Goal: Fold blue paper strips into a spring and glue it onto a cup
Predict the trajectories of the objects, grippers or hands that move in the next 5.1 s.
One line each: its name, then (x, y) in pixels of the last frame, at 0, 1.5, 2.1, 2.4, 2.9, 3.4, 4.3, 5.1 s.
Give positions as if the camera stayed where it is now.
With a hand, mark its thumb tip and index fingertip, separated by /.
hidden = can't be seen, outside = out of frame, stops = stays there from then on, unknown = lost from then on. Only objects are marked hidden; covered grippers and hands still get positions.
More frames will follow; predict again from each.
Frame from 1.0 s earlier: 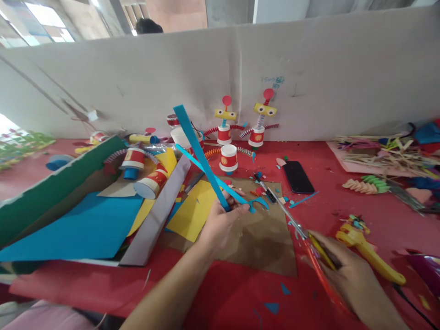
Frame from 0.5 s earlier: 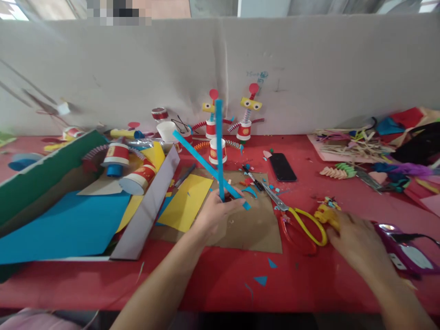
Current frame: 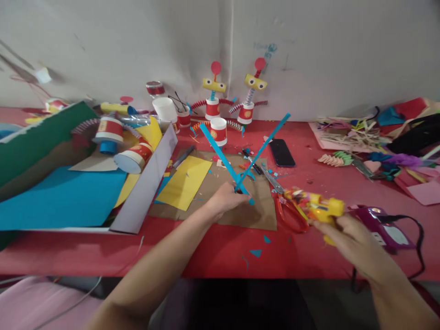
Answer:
blue paper strip: (226, 163) (234, 163) (229, 153) (220, 145) (200, 151) (211, 156) (215, 160) (210, 166)
blue paper strip: (262, 150) (276, 159) (267, 142) (262, 126) (316, 146) (292, 145) (291, 142) (276, 141)
yellow hot glue gun: hidden (279, 212) (309, 190) (315, 200) stops
left hand: (251, 197)/(248, 198) (243, 199)/(239, 201) (243, 188)/(239, 193) (235, 180)/(232, 186) (231, 168)/(231, 173) (243, 174)/(240, 178) (242, 175)/(239, 179) (247, 185)/(242, 177)

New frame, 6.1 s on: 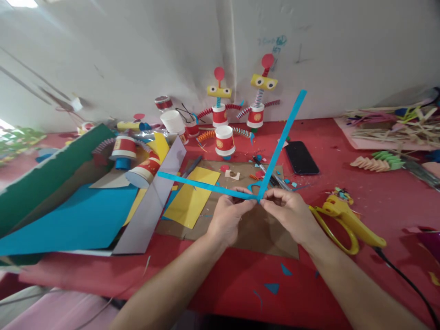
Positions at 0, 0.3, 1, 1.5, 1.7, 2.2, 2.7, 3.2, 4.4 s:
blue paper strip: (208, 187) (211, 186) (211, 188) (203, 191) (202, 190) (193, 194) (354, 218) (368, 221) (289, 159)
blue paper strip: (282, 143) (285, 143) (277, 144) (273, 144) (273, 145) (267, 147) (257, 152) (240, 145) (217, 170)
right hand: (260, 201)/(261, 206) (262, 196)/(262, 201) (260, 196)/(258, 196) (262, 196)/(261, 195) (261, 197)/(261, 195) (259, 197)/(260, 196) (256, 202)/(257, 198) (256, 204)/(253, 198) (261, 194)/(259, 192)

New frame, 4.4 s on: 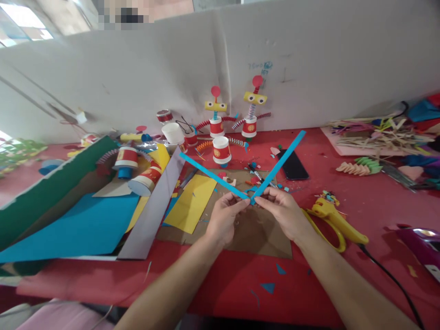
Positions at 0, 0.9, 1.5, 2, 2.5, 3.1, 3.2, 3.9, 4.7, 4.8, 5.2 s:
blue paper strip: (278, 166) (250, 143) (240, 139) (258, 147) (259, 156) (254, 158) (250, 151) (272, 143) (247, 260) (236, 266) (224, 267)
blue paper strip: (215, 177) (209, 194) (206, 196) (205, 188) (204, 191) (209, 193) (211, 194) (201, 187) (203, 190) (211, 186) (214, 178)
left hand: (251, 199)/(248, 198) (248, 199)/(243, 197) (248, 200)/(242, 196) (250, 199)/(246, 195) (248, 195)/(248, 196) (248, 198)/(244, 195) (247, 197)/(242, 193) (251, 197)/(247, 194) (244, 196)/(240, 193) (247, 199)/(242, 194) (251, 205)/(248, 198)
right hand: (255, 198)/(254, 196) (252, 205)/(252, 205) (252, 202)/(252, 205) (254, 198)/(252, 199) (254, 198)/(254, 201) (258, 198)/(254, 195) (255, 202)/(251, 195) (254, 199)/(254, 197) (254, 198)/(252, 197) (252, 200)/(251, 199) (250, 208)/(253, 207)

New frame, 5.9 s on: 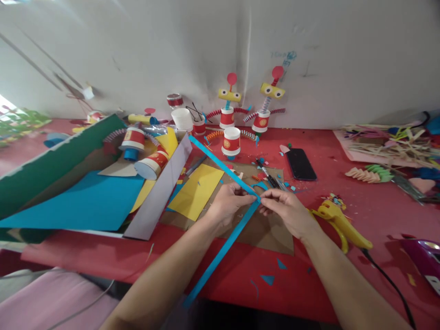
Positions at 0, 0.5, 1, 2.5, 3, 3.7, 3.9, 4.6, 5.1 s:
blue paper strip: (223, 252) (220, 254) (208, 247) (203, 181) (207, 180) (204, 184) (205, 185) (343, 250) (336, 185)
blue paper strip: (224, 169) (233, 166) (259, 145) (290, 145) (298, 144) (295, 144) (292, 142) (262, 138) (250, 143)
left hand: (260, 196)/(257, 193) (261, 199)/(258, 195) (273, 207)/(267, 196) (261, 195)/(262, 200) (261, 200)/(262, 198) (259, 200)/(263, 201) (260, 197)/(260, 200) (262, 194)/(258, 199) (261, 191)/(257, 194)
right hand: (260, 200)/(259, 201) (259, 202)/(262, 202) (269, 195)/(270, 198) (263, 196)/(264, 197) (262, 197)/(262, 199) (261, 196)/(263, 199) (261, 197)/(263, 199) (259, 201)/(256, 194) (262, 193)/(258, 193)

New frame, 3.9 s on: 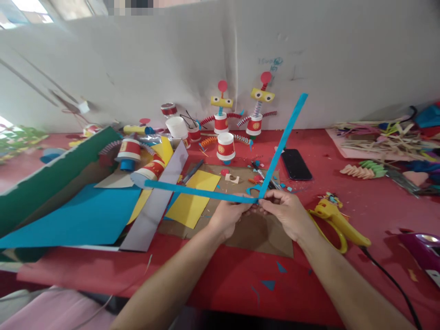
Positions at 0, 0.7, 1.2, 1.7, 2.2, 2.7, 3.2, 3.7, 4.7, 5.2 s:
blue paper strip: (201, 192) (340, 251) (327, 186) (283, 162) (276, 154) (271, 153) (272, 147) (248, 147) (221, 178) (218, 188)
blue paper strip: (283, 145) (254, 142) (243, 148) (218, 169) (205, 178) (209, 199) (339, 270) (327, 188) (279, 163) (269, 163)
left hand: (256, 201)/(256, 204) (258, 198)/(254, 203) (256, 195)/(253, 198) (259, 199)/(254, 200) (258, 199)/(254, 197) (255, 202)/(253, 198) (260, 202)/(254, 197) (254, 195)/(251, 192) (259, 198)/(254, 197) (262, 203)/(257, 200)
right hand: (257, 201)/(259, 202) (255, 205)/(252, 197) (258, 197)/(254, 197) (260, 196)/(260, 203) (258, 198)/(257, 198) (259, 201)/(261, 204) (257, 202)/(255, 203) (259, 196)/(255, 194) (261, 194)/(261, 201) (261, 193)/(260, 202)

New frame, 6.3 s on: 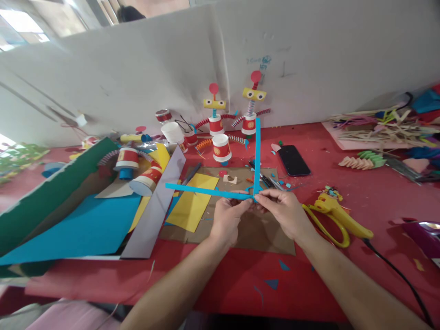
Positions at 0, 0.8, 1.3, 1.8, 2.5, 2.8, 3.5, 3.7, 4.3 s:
blue paper strip: (210, 192) (193, 199) (244, 242) (341, 247) (302, 178) (298, 170) (285, 162) (276, 161) (256, 142)
blue paper strip: (258, 157) (250, 157) (249, 156) (242, 156) (233, 167) (228, 167) (222, 179) (216, 185) (211, 187)
left hand: (254, 198)/(249, 195) (250, 203)/(251, 194) (254, 200)/(251, 197) (257, 199)/(257, 193) (249, 193)/(248, 196) (249, 193)/(250, 196) (254, 198)/(252, 196) (255, 199)/(251, 197) (252, 188)/(246, 187)
right hand: (254, 197)/(252, 198) (254, 200)/(254, 200) (253, 199)/(253, 200) (254, 200)/(249, 196) (255, 196)/(253, 198) (257, 194)/(255, 196) (258, 192)/(255, 199) (257, 190)/(257, 201) (251, 184)/(251, 189)

